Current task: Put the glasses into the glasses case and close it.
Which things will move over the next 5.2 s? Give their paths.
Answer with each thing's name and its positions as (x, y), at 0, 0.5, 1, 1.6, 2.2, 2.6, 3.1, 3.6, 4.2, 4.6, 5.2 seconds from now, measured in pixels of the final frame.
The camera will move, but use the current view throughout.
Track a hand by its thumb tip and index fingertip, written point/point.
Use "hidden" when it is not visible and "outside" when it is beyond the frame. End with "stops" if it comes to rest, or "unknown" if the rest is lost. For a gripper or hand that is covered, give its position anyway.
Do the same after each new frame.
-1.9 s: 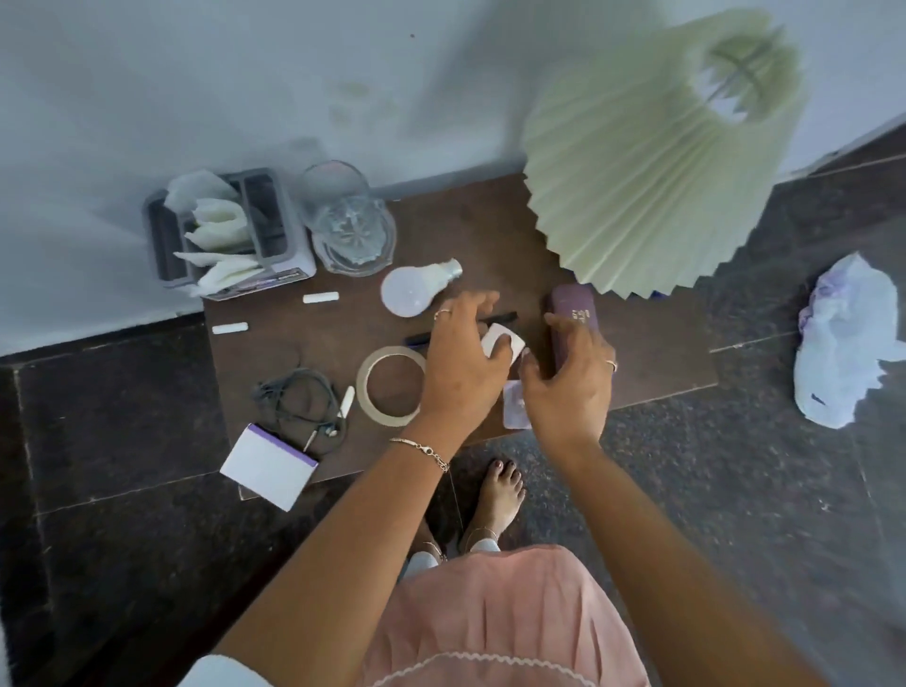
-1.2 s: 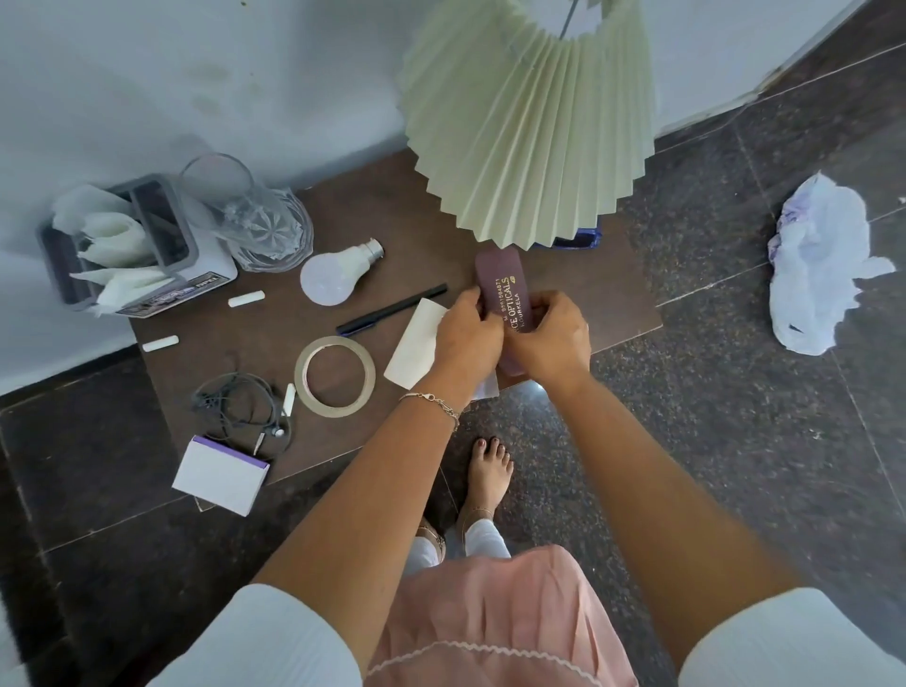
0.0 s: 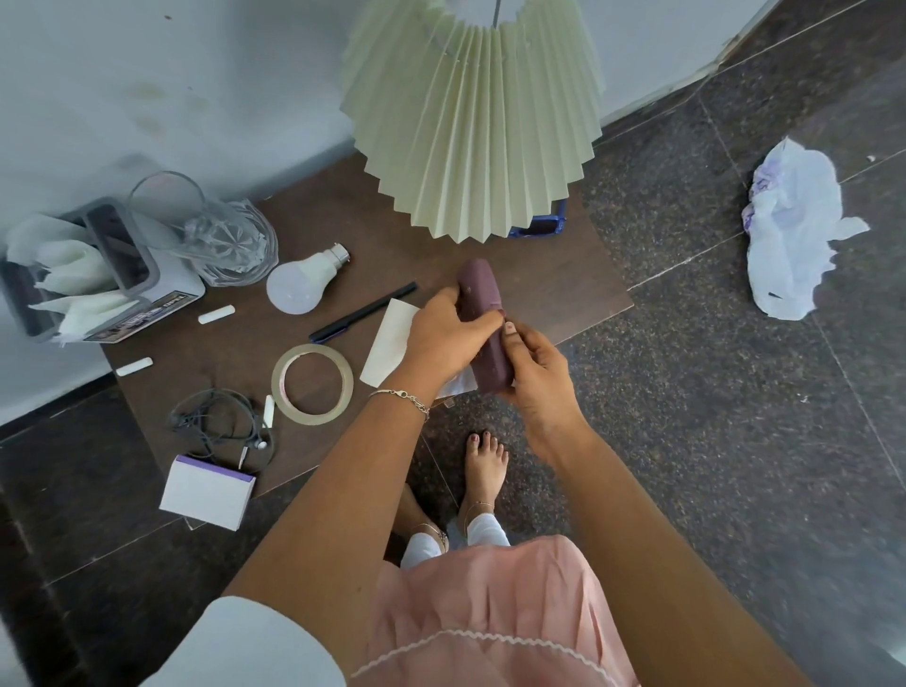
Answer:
maroon glasses case: (486, 324) (486, 328) (486, 318) (476, 316) (467, 295) (474, 304) (474, 304) (474, 304) (474, 304) (496, 299) (523, 302)
blue-framed sunglasses: (538, 224) (538, 224) (538, 224) (538, 224) (534, 228) (545, 253) (579, 300) (528, 325) (494, 303) (512, 304) (527, 302)
left hand: (500, 310)/(481, 298) (494, 311)/(478, 300) (450, 307)/(452, 293) (451, 313)/(451, 260) (511, 297)/(518, 252) (532, 294)/(532, 249) (569, 314)/(527, 256) (521, 333)/(530, 342) (502, 311)/(492, 317) (509, 310)/(498, 298) (493, 292)/(491, 290)
right hand: (503, 330)/(491, 320) (502, 337)/(506, 311) (547, 312)/(527, 322) (520, 326)/(531, 318) (545, 244)/(552, 206) (566, 267)/(574, 261) (610, 333)/(616, 328) (545, 365)/(556, 363) (529, 349)/(526, 323) (536, 352)/(536, 327) (548, 330)/(531, 328)

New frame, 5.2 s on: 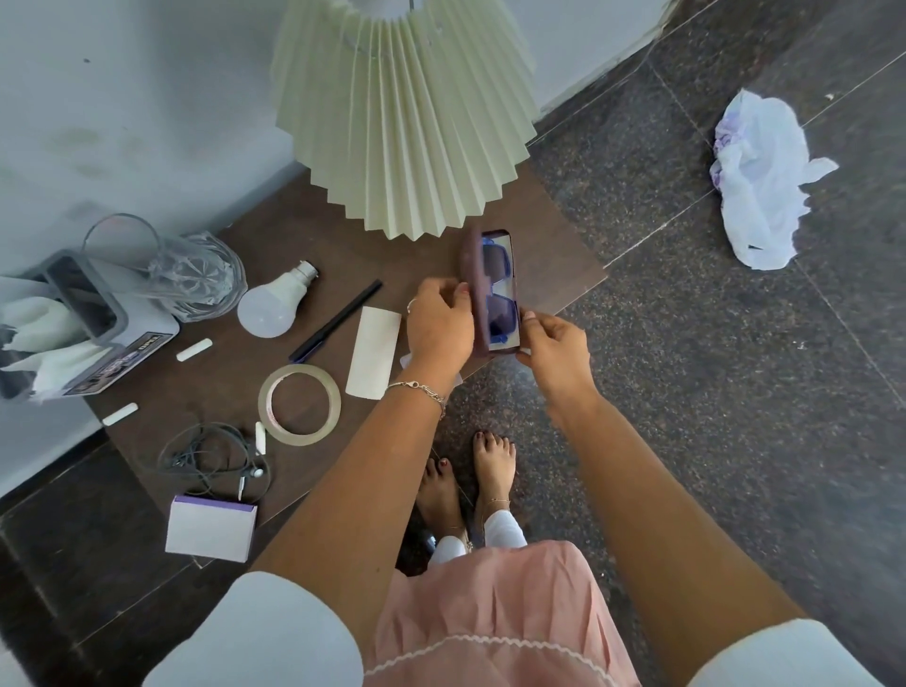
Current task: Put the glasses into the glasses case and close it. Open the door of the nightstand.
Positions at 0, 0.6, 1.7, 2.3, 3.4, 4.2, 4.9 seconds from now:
maroon glasses case: (490, 290) (477, 282) (497, 261) stops
white and purple notepad: (211, 528) (211, 528) (211, 528) (211, 528) (211, 528) (187, 532) (218, 499)
left hand: (463, 286)/(462, 284) (481, 274)/(481, 290) (481, 298)/(466, 273) (376, 378)/(373, 359) (303, 414)/(290, 405) (221, 508)/(203, 495) (210, 531)/(190, 530)
right hand: (524, 315)/(507, 316) (498, 315)/(506, 302) (517, 304)/(530, 291) (414, 375)/(426, 349) (351, 375)/(357, 318) (274, 489)/(274, 426) (260, 505)/(249, 455)

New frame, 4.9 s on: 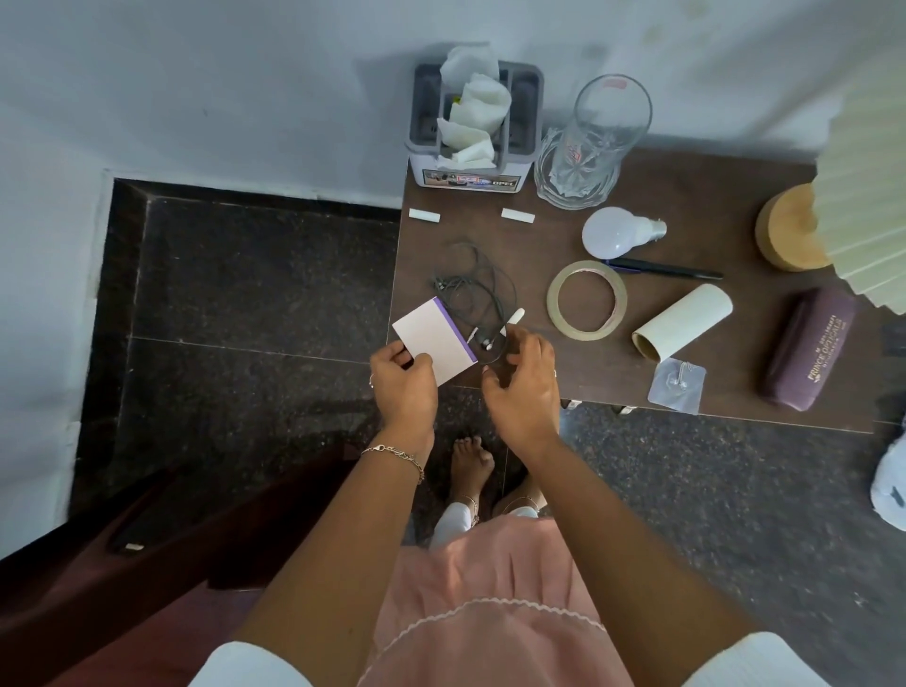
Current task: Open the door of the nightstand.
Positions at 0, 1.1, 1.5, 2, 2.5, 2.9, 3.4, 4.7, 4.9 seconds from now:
white and purple notepad: (435, 340) (462, 315) stops
brown cabinet door with metal handle: hidden hidden (683, 409) (683, 409) (683, 409) (680, 429) (674, 488) (762, 602) (774, 610)
left hand: (425, 359)/(405, 345) (548, 389)/(534, 371) (631, 495)/(620, 466) (617, 462)/(624, 397) (592, 424)/(599, 390) (592, 418)/(599, 392) (660, 471)/(665, 464) (812, 600)/(826, 544) (785, 556)/(868, 559)
right hand: (487, 374)/(505, 330) (619, 431)/(625, 394) (712, 517)/(702, 486) (661, 485)/(666, 435) (630, 432)/(635, 416) (620, 421)/(637, 413) (639, 472)/(652, 458) (833, 580)/(844, 554) (844, 578)/(854, 555)

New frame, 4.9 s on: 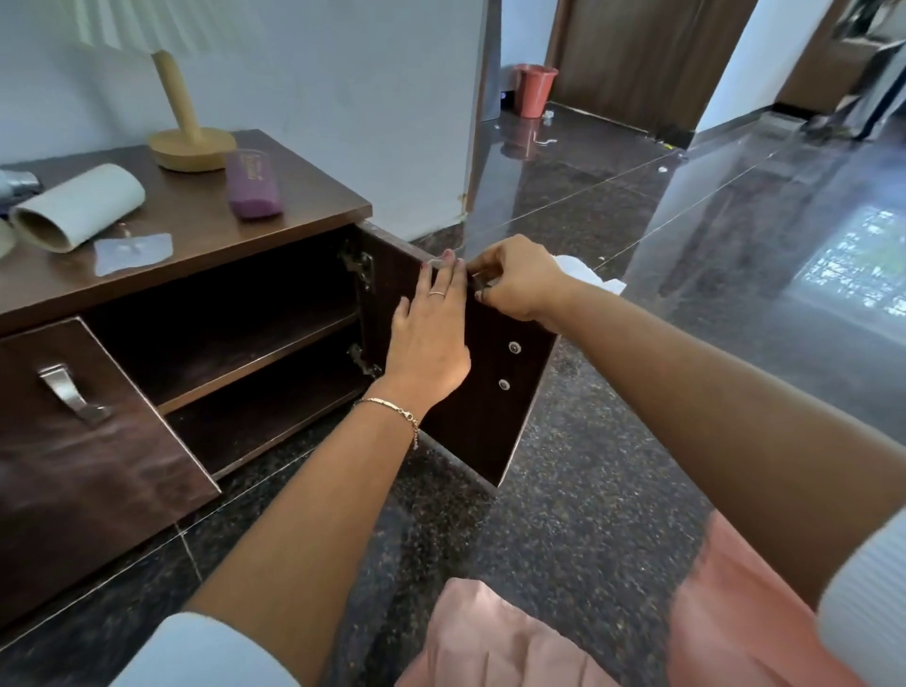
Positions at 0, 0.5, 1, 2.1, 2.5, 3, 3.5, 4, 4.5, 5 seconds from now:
brown cabinet door with metal handle: (453, 351) (439, 365) (364, 353) stops
brown cabinet door with metal handle: (78, 460) (78, 460) outside outside outside outside outside outside hidden hidden
left hand: (456, 337)/(457, 253) (415, 329)/(411, 246) (135, 390)/(107, 320) outside outside outside outside outside outside outside
right hand: (480, 290)/(461, 269) (450, 281)/(444, 247) (143, 341)/(153, 312) (7, 400)/(64, 419) outside outside outside unknown

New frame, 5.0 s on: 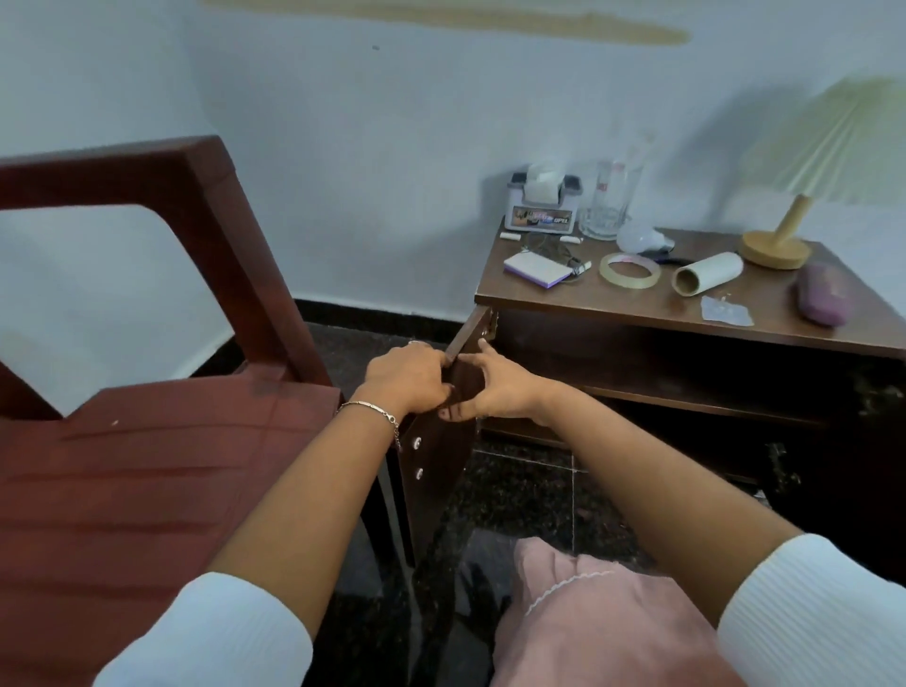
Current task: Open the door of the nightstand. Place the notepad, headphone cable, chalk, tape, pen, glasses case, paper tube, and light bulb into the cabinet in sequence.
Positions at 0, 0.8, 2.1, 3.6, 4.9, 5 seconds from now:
white and purple notepad: (538, 268) (538, 268) (525, 301) (529, 342) stops
brown cabinet door with metal handle: (442, 432) (490, 404) stops
left hand: (453, 384)/(452, 358) (553, 298)/(519, 271) (528, 308)/(514, 285) (527, 363)/(534, 352) (566, 263)/(544, 245) (570, 264)/(543, 245)
right hand: (439, 418)/(456, 353) (593, 298)/(600, 276) (549, 290)/(539, 282) (539, 356)/(547, 347) (590, 264)/(574, 255) (586, 267)/(571, 256)

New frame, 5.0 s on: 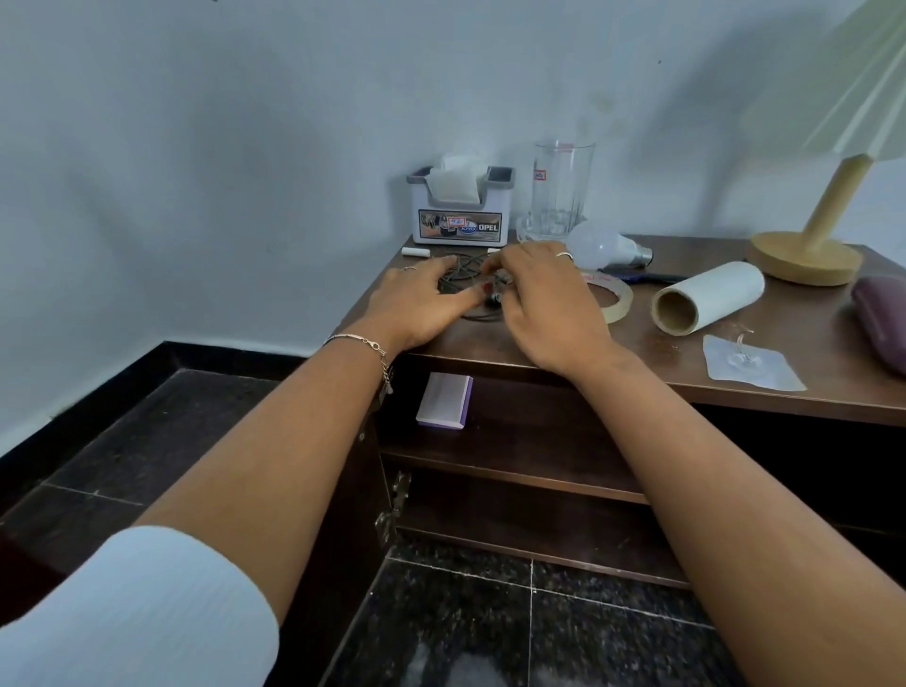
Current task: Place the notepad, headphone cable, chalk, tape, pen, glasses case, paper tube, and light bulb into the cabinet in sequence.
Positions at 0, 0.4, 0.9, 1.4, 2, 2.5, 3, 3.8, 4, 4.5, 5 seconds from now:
black headphone cable: (474, 283) (473, 286) (451, 276) (428, 271) (431, 317) (506, 452) (525, 493) (517, 409) (516, 410) (529, 412) (529, 412)
left hand: (489, 284)/(455, 256) (460, 282)/(452, 276) (429, 272)/(431, 271) (408, 266)/(405, 259) (409, 322)/(404, 315) (465, 444)/(474, 430) (481, 508)/(499, 484) (475, 513)/(484, 451) (488, 517)/(493, 452) (504, 519)/(505, 451) (520, 479)/(523, 416)
right hand: (511, 288)/(488, 270) (509, 291)/(492, 260) (503, 300)/(494, 265) (474, 314)/(470, 266) (434, 389)/(475, 281) (514, 441)/(490, 432) (515, 465)/(497, 463) (525, 383)/(522, 381) (525, 379)/(536, 380) (551, 369)/(563, 362) (606, 413)/(587, 416)

